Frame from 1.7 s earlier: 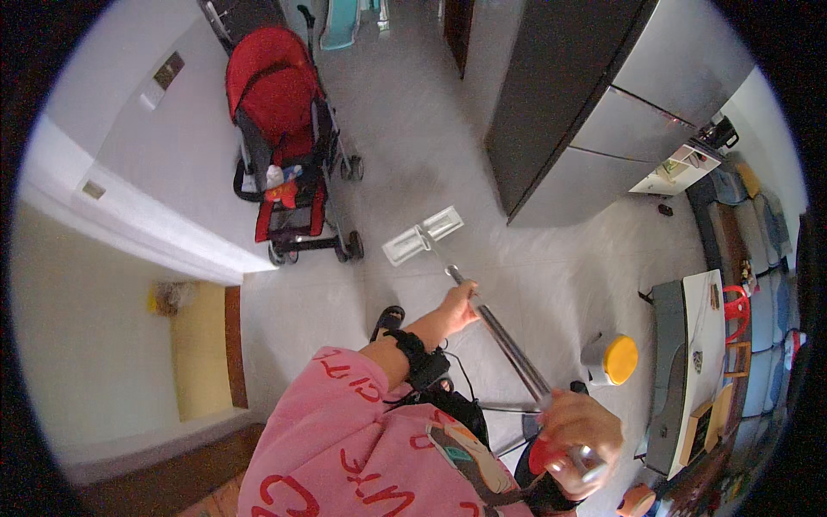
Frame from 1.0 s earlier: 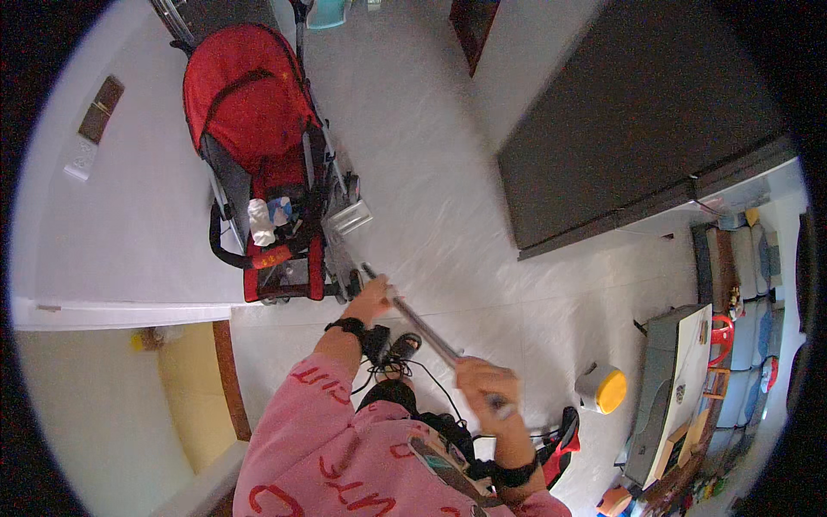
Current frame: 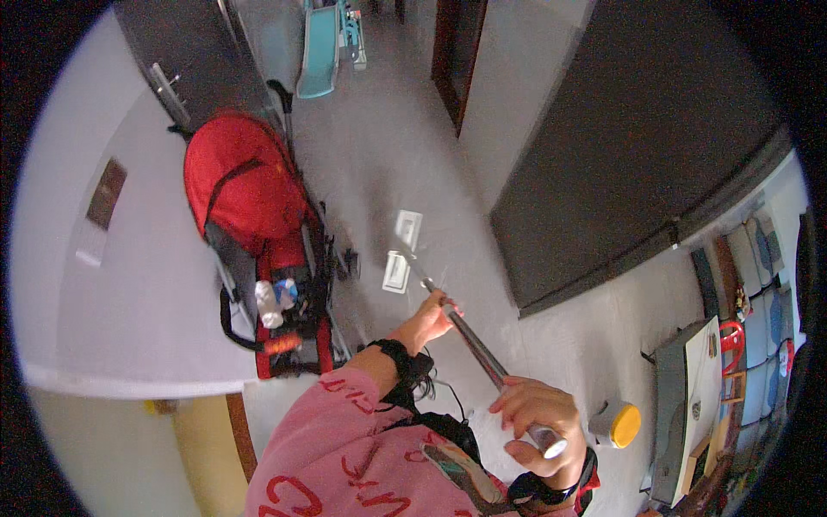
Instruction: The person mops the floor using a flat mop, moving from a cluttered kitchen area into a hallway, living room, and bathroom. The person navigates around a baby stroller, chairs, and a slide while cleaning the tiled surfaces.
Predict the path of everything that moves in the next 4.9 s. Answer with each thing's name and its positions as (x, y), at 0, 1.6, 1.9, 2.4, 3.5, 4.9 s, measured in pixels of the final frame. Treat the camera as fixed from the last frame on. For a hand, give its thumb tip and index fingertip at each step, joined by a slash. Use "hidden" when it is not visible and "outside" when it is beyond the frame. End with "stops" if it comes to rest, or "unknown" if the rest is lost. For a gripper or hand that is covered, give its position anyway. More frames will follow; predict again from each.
flat mop with metal handle: (455, 318) (362, 155) (422, 134) (458, 135) (392, 103) (504, 100)
left hand: (446, 295)/(444, 299) (356, 183)/(358, 184) (414, 164)/(412, 164) (460, 167)/(458, 169) (376, 140)/(379, 146) (510, 140)/(515, 143)
right hand: (504, 444)/(523, 435) (383, 115)/(395, 113) (445, 101)/(451, 102) (485, 98)/(482, 107) (438, 49)/(438, 52) (549, 27)/(544, 34)

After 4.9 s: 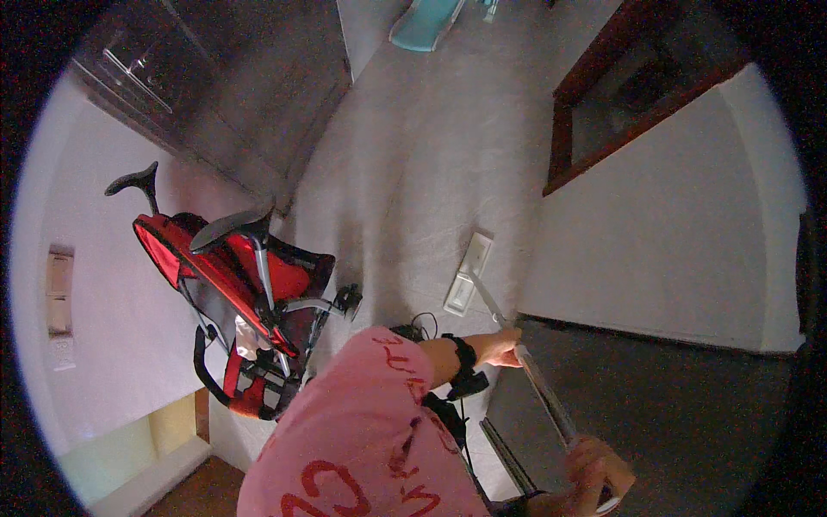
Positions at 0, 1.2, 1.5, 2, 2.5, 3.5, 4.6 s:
flat mop with metal handle: (523, 355) (335, 158) (341, 127) (440, 33) (356, 90) (360, 83) (326, 100)
left hand: (524, 333)/(526, 341) (333, 194)/(335, 197) (337, 169)/(341, 172) (430, 60)/(437, 63) (347, 130)/(356, 130) (361, 116)/(371, 116) (334, 146)/(341, 142)
right hand: (601, 474)/(583, 470) (372, 70)/(377, 65) (382, 20)/(389, 25) outside outside/(411, 2) outside outside

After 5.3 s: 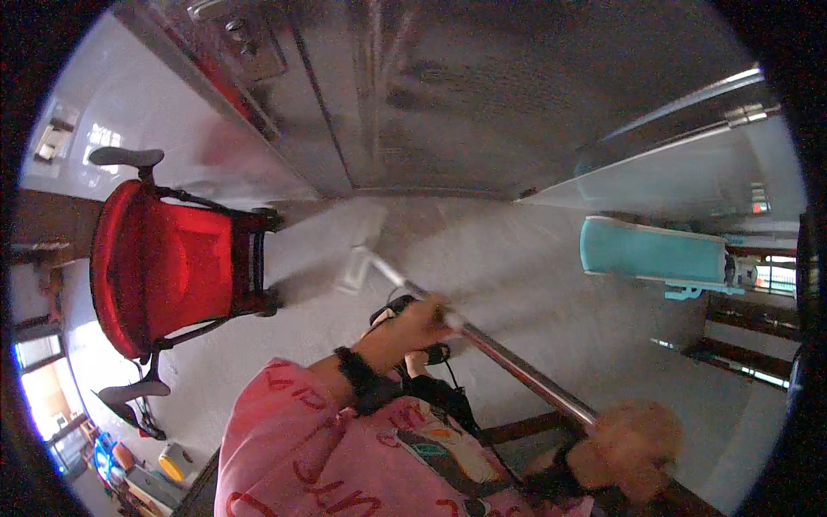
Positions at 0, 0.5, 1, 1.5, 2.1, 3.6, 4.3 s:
flat mop with metal handle: (461, 326) (496, 324) (565, 432) (583, 389) (630, 312) (621, 340) (648, 326)
left hand: (446, 318)/(446, 311) (465, 293)/(467, 300) (542, 411)/(536, 410) (559, 365)/(553, 363) (594, 286)/(589, 290) (593, 323)/(590, 325) (592, 335)/(591, 333)
right hand: (576, 431)/(571, 426) (593, 447)/(598, 441) outside (623, 471)/(618, 477) (669, 381)/(671, 384) (649, 376)/(654, 376) (712, 325)/(711, 324)

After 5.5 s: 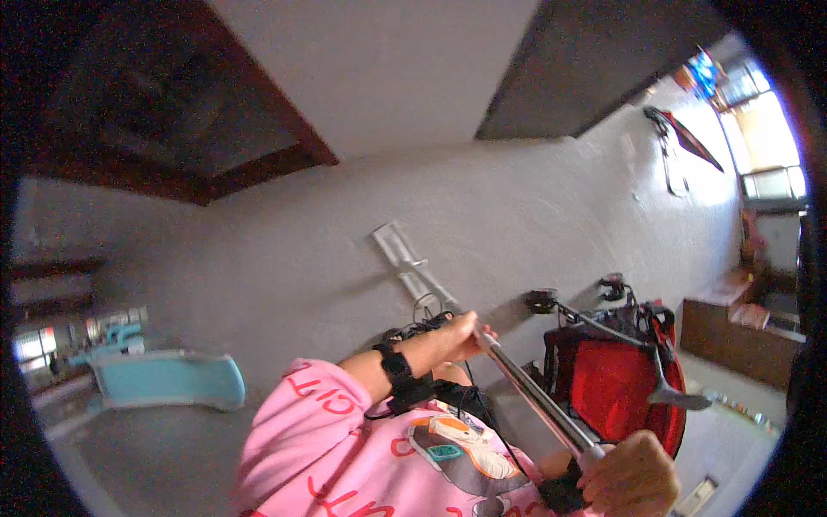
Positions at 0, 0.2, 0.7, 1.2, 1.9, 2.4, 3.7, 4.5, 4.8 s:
flat mop with metal handle: (487, 343) (519, 320) (488, 283) (298, 207) (450, 189) (276, 189) (344, 171) (423, 167) (333, 183)
left hand: (474, 316)/(481, 322) (519, 293)/(522, 309) (475, 256)/(478, 270) (308, 214)/(310, 218) (486, 213)/(492, 227) (310, 206)/(314, 211) (365, 190)/(370, 195) (440, 184)/(448, 196) (345, 198)/(354, 205)
right hand: outside/(605, 511) (512, 508)/(547, 500) outside (278, 218)/(284, 214) (381, 177)/(407, 199) (236, 175)/(256, 172) (444, 105)/(446, 145) (612, 136)/(600, 182) (436, 136)/(435, 169)

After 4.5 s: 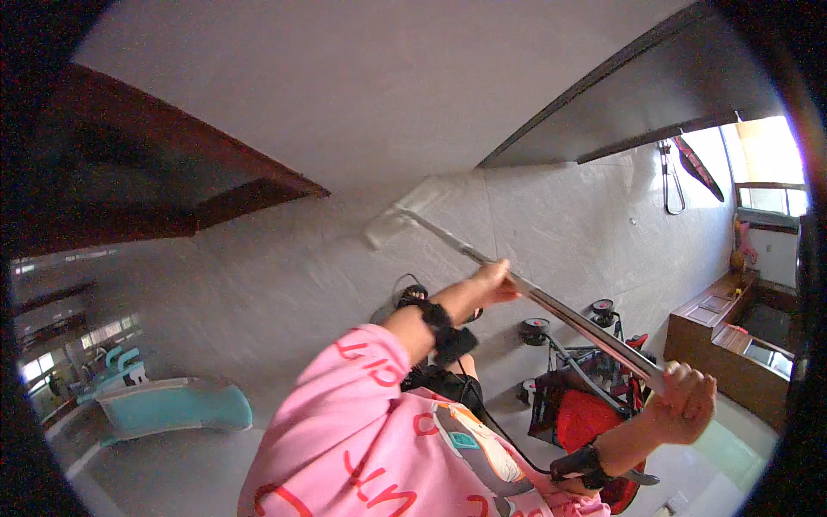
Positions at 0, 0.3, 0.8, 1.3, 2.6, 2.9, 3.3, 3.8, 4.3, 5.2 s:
flat mop with metal handle: (521, 283) (408, 282) (561, 318) (532, 336) (663, 328) (612, 382) (606, 375) (653, 287) (688, 261) (718, 259)
left hand: (504, 262)/(512, 277) (393, 265)/(403, 272) (551, 290)/(551, 304) (518, 303)/(520, 321) (620, 322)/(617, 331) (556, 372)/(551, 377) (550, 364)/(547, 369) (613, 286)/(612, 286) (647, 263)/(646, 263) (688, 263)/(686, 263)
right hand: (708, 393)/(687, 412) (585, 321)/(573, 346) (655, 458)/(633, 466) (659, 500)/(648, 497) (736, 459)/(716, 457) (708, 486)/(686, 490) (690, 484)/(670, 485) (700, 344)/(701, 355) (742, 293)/(739, 298) (755, 275)/(756, 283)

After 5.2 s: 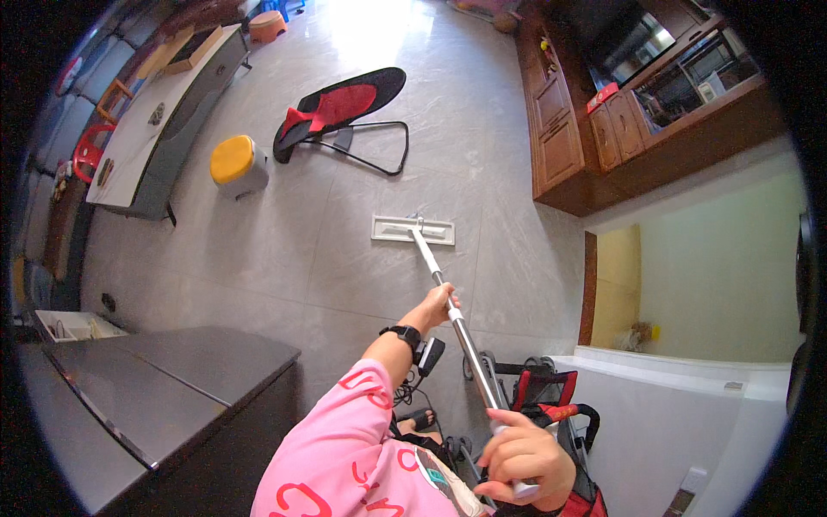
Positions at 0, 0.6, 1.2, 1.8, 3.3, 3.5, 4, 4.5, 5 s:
flat mop with metal handle: (455, 314) (447, 328) (511, 181) (511, 89) (529, 81) (546, 85) (602, 146) (544, 90) (574, 100)
left hand: (454, 289)/(453, 294) (448, 307)/(450, 311) (488, 203)/(487, 208) (493, 119)/(494, 122) (505, 108)/(505, 109) (521, 111)/(523, 112) (576, 193)/(580, 192) (517, 119)/(518, 120) (544, 132)/(545, 136)
right hand: (480, 493)/(510, 486) (506, 514)/(540, 495) (609, 212)/(618, 207) (554, 69)/(563, 68) (589, 71)/(596, 78) (617, 80)/(620, 88) (692, 99)/(694, 115) (614, 76)/(618, 84) (664, 81)/(665, 93)

